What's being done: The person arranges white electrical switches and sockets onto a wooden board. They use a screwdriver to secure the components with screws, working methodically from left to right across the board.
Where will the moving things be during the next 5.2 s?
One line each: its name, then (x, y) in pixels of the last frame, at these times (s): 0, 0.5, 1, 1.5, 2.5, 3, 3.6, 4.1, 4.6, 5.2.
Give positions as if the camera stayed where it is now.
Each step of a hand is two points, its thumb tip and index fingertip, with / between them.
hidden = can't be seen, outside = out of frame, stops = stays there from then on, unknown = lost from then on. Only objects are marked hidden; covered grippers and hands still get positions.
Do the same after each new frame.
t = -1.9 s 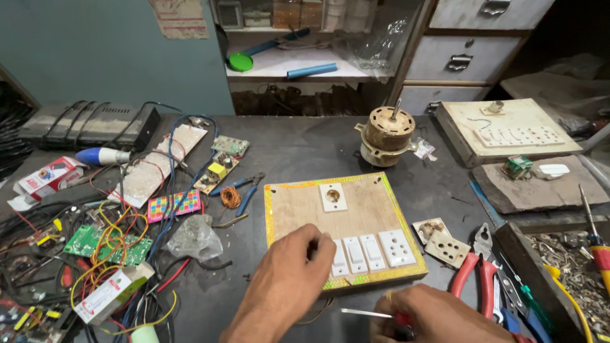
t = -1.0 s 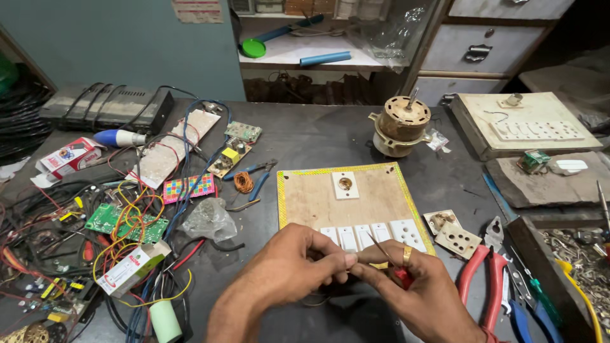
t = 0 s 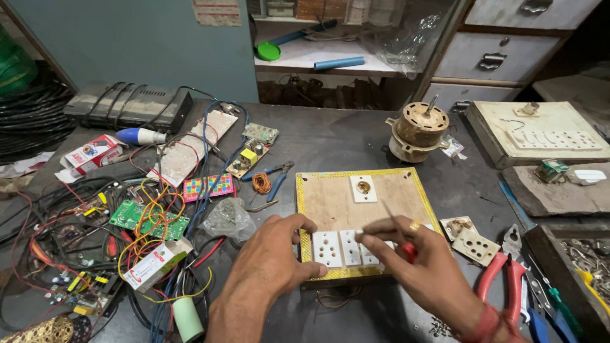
red-handled screwdriver: (403, 242) (354, 230) (355, 224) (351, 219) (408, 233) (379, 224) (459, 238) (419, 247) (384, 247) (366, 241)
yellow-edged wooden switchboard: (367, 223) (367, 223) (367, 223) (367, 223) (367, 223) (369, 223) (366, 236) (367, 231) stops
white five-pin socket: (327, 249) (327, 249) (327, 249) (327, 249) (327, 249) (327, 249) (335, 278) (336, 270) stops
left hand: (321, 276)/(308, 229) (321, 276)/(308, 235) (323, 276)/(309, 235) (321, 274)/(309, 233) (320, 275)/(308, 235) (321, 274)/(308, 233) (334, 307)/(314, 268) (335, 296)/(314, 254) (335, 295)/(317, 252) (335, 290)/(318, 252)
right hand: (369, 244)/(366, 237) (334, 240)/(327, 231) (330, 237)/(334, 227) (329, 236)/(330, 227) (385, 238)/(378, 230) (360, 216)/(362, 207) (435, 233)/(445, 234) (386, 246)/(390, 240) (360, 254)/(355, 243) (342, 249)/(337, 242)

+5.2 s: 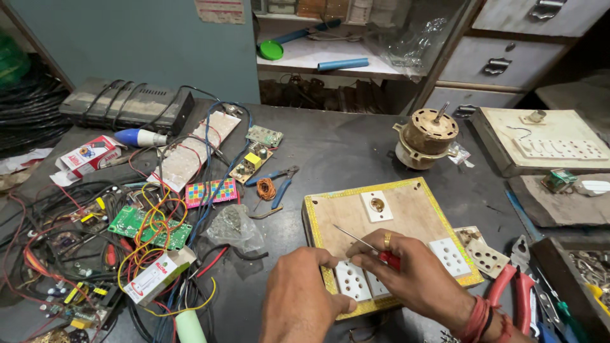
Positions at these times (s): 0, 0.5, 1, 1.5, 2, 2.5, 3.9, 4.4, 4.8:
red-handled screwdriver: (381, 254) (377, 256) (371, 255) (374, 255) (375, 261) (378, 261) (438, 299) (423, 301) (420, 304)
yellow-edged wooden switchboard: (386, 243) (381, 237) (381, 247) (390, 254) (392, 257) (393, 258) (392, 256) (399, 258) (397, 257)
white five-pin socket: (352, 281) (349, 276) (353, 289) (357, 297) (357, 301) (358, 300) (356, 298) (356, 284) (361, 295)
left hand: (349, 307)/(330, 265) (350, 302)/(330, 261) (351, 314)/(329, 273) (354, 319)/(336, 275) (352, 323)/(335, 282) (354, 329)/(333, 276) (356, 335)/(341, 270) (356, 308)/(340, 259) (358, 320)/(345, 269)
right hand: (355, 263)/(349, 254) (353, 266)/(346, 253) (348, 272)/(346, 267) (355, 274)/(352, 270) (352, 277)/(350, 274) (354, 280)/(352, 279) (416, 299)/(411, 287) (403, 302)/(394, 294) (398, 303)/(391, 296)

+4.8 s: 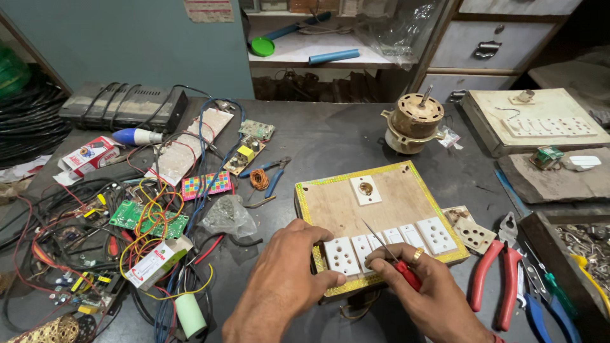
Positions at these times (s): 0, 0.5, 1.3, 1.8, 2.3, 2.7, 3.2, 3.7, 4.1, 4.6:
red-handled screwdriver: (399, 266) (385, 276) (372, 279) (373, 279) (367, 285) (392, 241) (413, 216) (374, 241) (369, 240) (364, 244)
left hand: (339, 280)/(328, 237) (335, 288)/(327, 244) (336, 287)/(325, 241) (335, 287)/(325, 240) (337, 286)/(326, 241) (335, 286)/(323, 240) (336, 288)/(324, 243) stops
right hand: (379, 266)/(373, 262) (364, 280)/(360, 270) (358, 286)/(352, 266) (358, 287)/(349, 269) (357, 295)/(346, 274) (386, 252)/(370, 231) (402, 231)/(423, 188) (364, 256)/(378, 204) (359, 257)/(373, 203) (365, 248)/(367, 200)

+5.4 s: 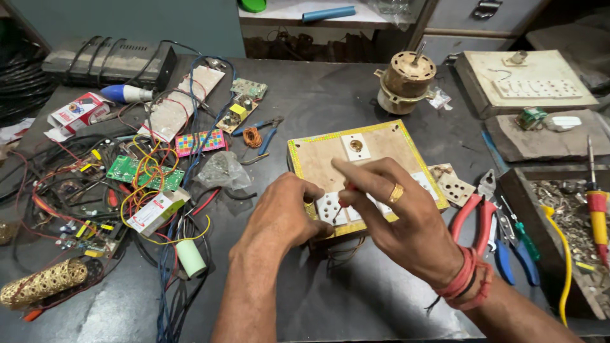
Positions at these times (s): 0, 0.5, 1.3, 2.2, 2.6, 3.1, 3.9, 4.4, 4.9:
right hand: (346, 200)/(336, 159) (352, 190)/(348, 157) (357, 195)/(346, 160) (349, 199)/(339, 159) (359, 203)/(348, 165) (347, 201)/(344, 163) (347, 198)/(343, 161) (349, 205)/(339, 169) (353, 200)/(342, 161)

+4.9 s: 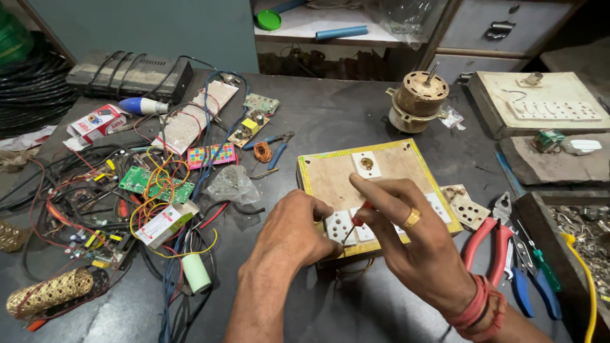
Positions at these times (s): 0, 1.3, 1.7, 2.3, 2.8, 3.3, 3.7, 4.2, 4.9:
right hand: (366, 221)/(356, 182) (367, 226)/(359, 182) (363, 224)/(354, 184) (366, 225)/(364, 180) (359, 229)/(345, 188) (359, 230)/(351, 193) (362, 213)/(350, 174) (360, 220)/(350, 184) (360, 215)/(352, 181)

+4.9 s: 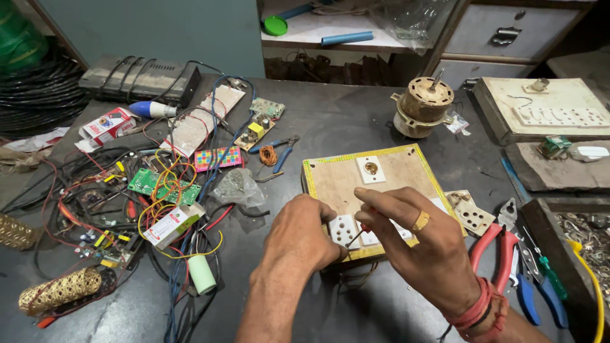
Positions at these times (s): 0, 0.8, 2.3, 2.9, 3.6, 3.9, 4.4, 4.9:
red-handled screwdriver: (365, 227) (362, 224) (462, 249) (452, 250) (451, 252) (459, 243) (457, 241) (450, 224)
right hand: (363, 220)/(356, 186) (355, 231)/(351, 192) (445, 267)/(432, 263) (445, 266)/(446, 271) (451, 269)/(447, 269) (442, 261)/(440, 264) (442, 256)/(439, 260) (425, 239)/(427, 239)

